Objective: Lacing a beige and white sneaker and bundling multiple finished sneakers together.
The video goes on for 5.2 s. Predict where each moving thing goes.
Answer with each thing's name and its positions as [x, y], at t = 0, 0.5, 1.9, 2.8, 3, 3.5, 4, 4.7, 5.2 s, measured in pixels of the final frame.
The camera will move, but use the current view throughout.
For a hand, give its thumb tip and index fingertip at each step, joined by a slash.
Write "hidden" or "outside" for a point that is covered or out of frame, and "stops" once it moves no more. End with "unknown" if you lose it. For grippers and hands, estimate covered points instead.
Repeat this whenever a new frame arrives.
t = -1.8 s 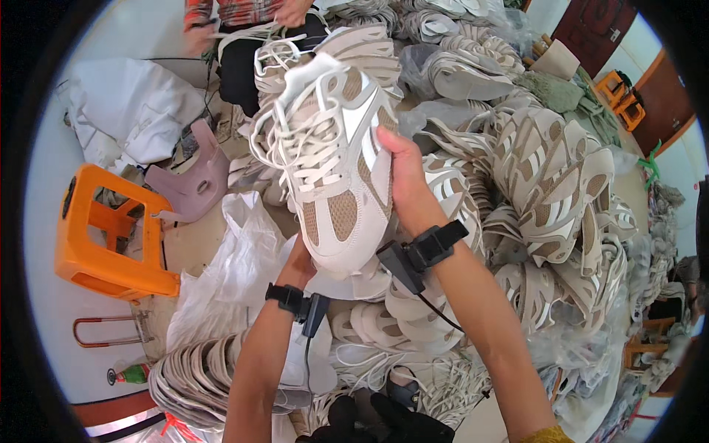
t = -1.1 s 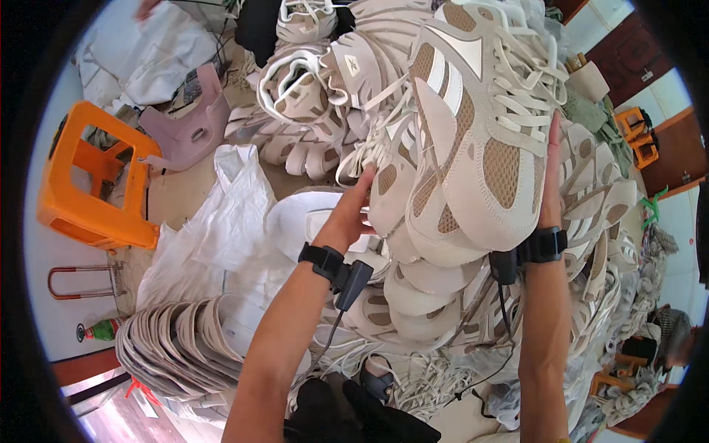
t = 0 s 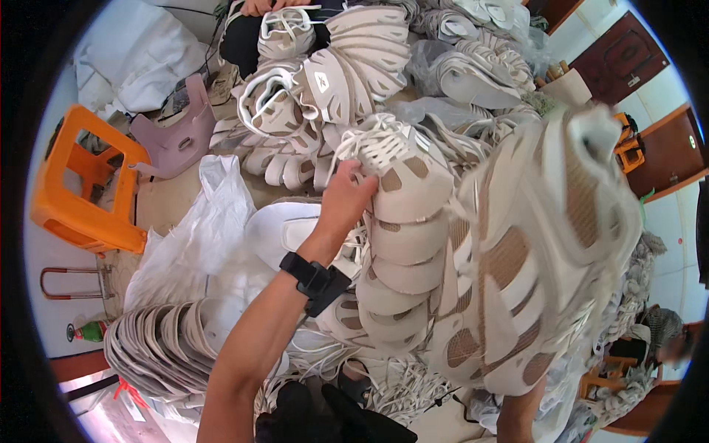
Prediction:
nested stack of laced beige and white sneaker uppers: [537, 249] [480, 148] [403, 189] [325, 250] [326, 264] [304, 280] [312, 293] [303, 316] [142, 261]
left hand: [368, 179]/[351, 164] [368, 142]/[362, 140] [413, 304]/[427, 275] [282, 147]/[299, 155] [237, 174]/[250, 175] [205, 200]/[221, 201] [211, 213]/[225, 214] [206, 230]/[228, 228] unknown
right hand: [530, 314]/[507, 304] [527, 313]/[506, 306] [435, 148]/[429, 149] [377, 292]/[410, 254] [347, 306]/[382, 263] [326, 296]/[339, 253] [411, 308]/[415, 293] [398, 376]/[380, 338] [288, 395]/[279, 321]

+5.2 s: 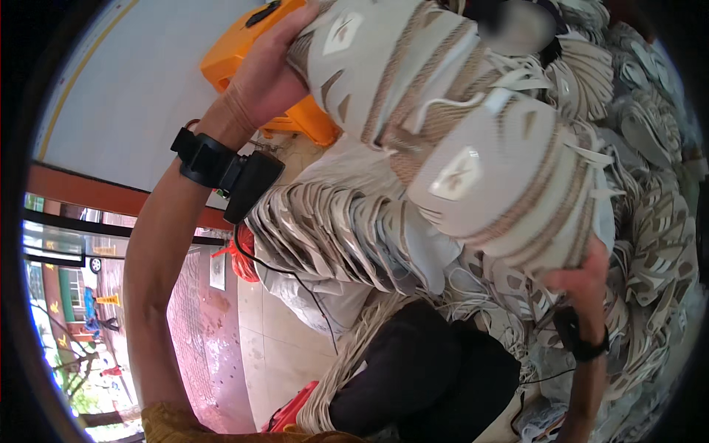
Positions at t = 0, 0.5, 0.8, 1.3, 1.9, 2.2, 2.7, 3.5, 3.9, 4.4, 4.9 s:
nested stack of laced beige and white sneaker uppers: [454, 133] [396, 170] [414, 174] [414, 163] stops
white shoelace: hidden hidden hidden [474, 278] [466, 287] [513, 299] [423, 235] [334, 256] [345, 247] [326, 251] [304, 279]
left hand: [311, 10]/[357, 12] [313, 154]/[316, 149] [326, 144]/[331, 148] [299, 132]/[304, 122] [411, 278]/[426, 270] [493, 298]/[492, 297] [219, 79]/[243, 81] [271, 242]/[277, 250] [272, 230]/[287, 235] [272, 223]/[274, 234] [233, 281]/[239, 289]
right hand: [546, 271]/[551, 222] [420, 219]/[425, 203] [424, 226]/[429, 209] [504, 312]/[508, 295] [468, 299]/[470, 300] [507, 303]/[511, 280] [506, 318]/[502, 315] [462, 330]/[462, 309] [463, 366]/[457, 355] [475, 321]/[472, 297] [431, 287]/[433, 286]

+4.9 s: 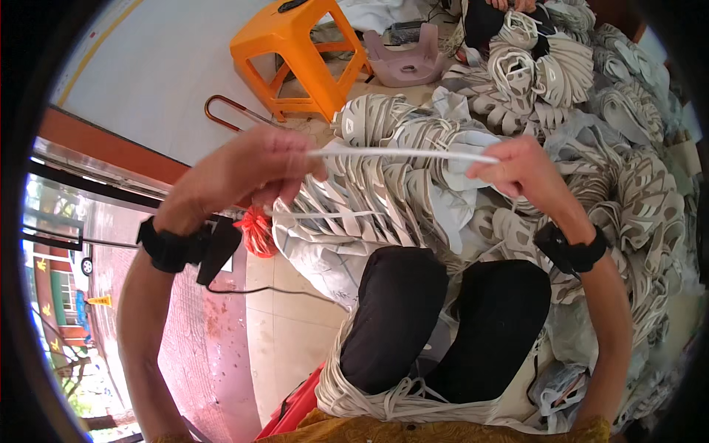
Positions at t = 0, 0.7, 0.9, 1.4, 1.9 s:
white shoelace: [393, 153] [428, 184] [422, 182] [485, 88] [478, 35]
left hand: [322, 164]/[316, 183] [427, 188]/[418, 204] [407, 190]/[401, 207] [464, 157]/[463, 160] [566, 216]/[547, 198]
right hand: [474, 176]/[473, 183] [428, 212]/[414, 188] [435, 201]/[430, 196] [499, 92]/[490, 94] [504, 43]/[494, 42]

